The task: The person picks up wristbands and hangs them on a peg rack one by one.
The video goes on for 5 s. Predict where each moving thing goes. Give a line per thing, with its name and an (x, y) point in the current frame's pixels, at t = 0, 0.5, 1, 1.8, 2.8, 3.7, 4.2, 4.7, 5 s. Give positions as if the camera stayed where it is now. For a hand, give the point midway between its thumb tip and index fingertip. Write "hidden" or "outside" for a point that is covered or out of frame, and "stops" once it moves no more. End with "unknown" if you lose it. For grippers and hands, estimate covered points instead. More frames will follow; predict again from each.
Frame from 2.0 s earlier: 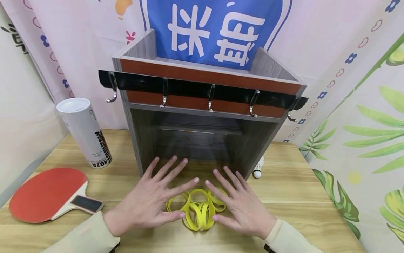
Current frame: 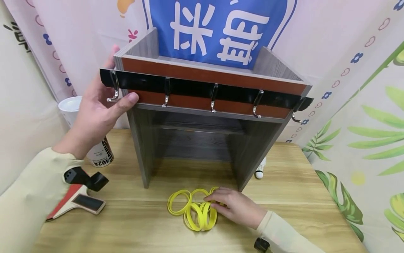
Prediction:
yellow silicone wristband: hidden hidden (207, 217) (208, 215) (198, 202) (124, 144) (112, 115) stops
left hand: (122, 75) (119, 69) (115, 57) (120, 58) stops
right hand: (202, 203) (202, 203) (200, 205) (205, 204) (199, 192) (140, 137) (132, 118) (129, 121) (129, 125)

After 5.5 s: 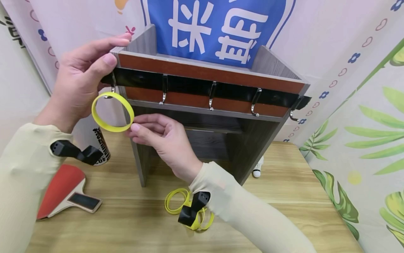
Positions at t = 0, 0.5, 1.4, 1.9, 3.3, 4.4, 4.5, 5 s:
yellow silicone wristband: (192, 216) (192, 216) (193, 215) (194, 216) (176, 164) (154, 110) (154, 111) (159, 116)
right hand: (128, 125) (151, 144) (187, 202) (190, 213) (185, 161) (166, 116) (167, 117) (169, 123)

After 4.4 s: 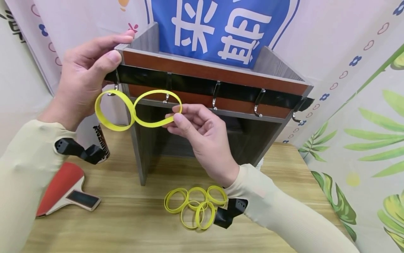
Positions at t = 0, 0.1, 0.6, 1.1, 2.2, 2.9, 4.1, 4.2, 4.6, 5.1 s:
yellow silicone wristband: (158, 108) (158, 109) (162, 114) (164, 116) stops
yellow silicone wristband: (205, 215) (205, 215) (205, 215) (205, 215) (205, 215) (207, 215) (205, 208) (205, 205) (199, 186) (200, 156)
right hand: (170, 115) (170, 116) (172, 122) (172, 127) (197, 194) (199, 204) (203, 195) (204, 193) (203, 176) (208, 150)

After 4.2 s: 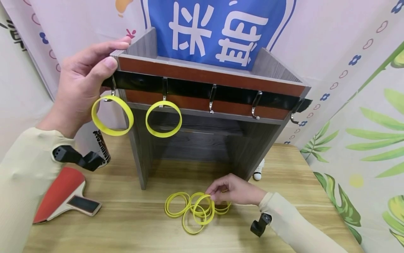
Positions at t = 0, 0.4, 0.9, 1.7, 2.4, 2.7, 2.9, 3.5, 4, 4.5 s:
yellow silicone wristband: (204, 209) (198, 190) (197, 159) (205, 130) (205, 125) (205, 125) (206, 124) stops
right hand: (204, 197) (203, 179) (206, 153) (217, 129) (213, 132) (210, 134) (210, 135) (197, 171) (194, 206) (193, 207)

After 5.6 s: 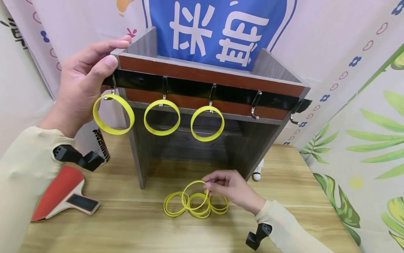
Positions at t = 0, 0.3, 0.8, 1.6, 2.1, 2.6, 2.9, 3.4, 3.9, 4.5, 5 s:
yellow silicone wristband: (196, 195) (204, 184) (230, 157) (249, 137) (250, 129) (244, 129) (244, 128) (248, 128) stops
right hand: (199, 183) (210, 171) (238, 148) (259, 127) (260, 125) (250, 132) (248, 135) (224, 151) (194, 183) (183, 200) (180, 202)

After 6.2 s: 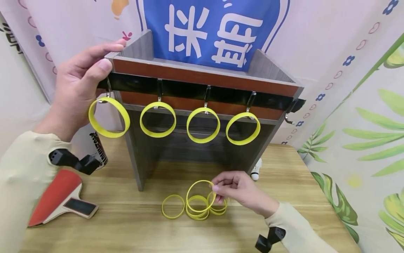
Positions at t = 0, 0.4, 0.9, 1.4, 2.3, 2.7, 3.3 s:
yellow silicone wristband: (201, 196) (227, 184) (254, 163) (285, 139) (279, 132) stops
right hand: (207, 188) (233, 176) (262, 157) (294, 136) (285, 137) (281, 140) (250, 168)

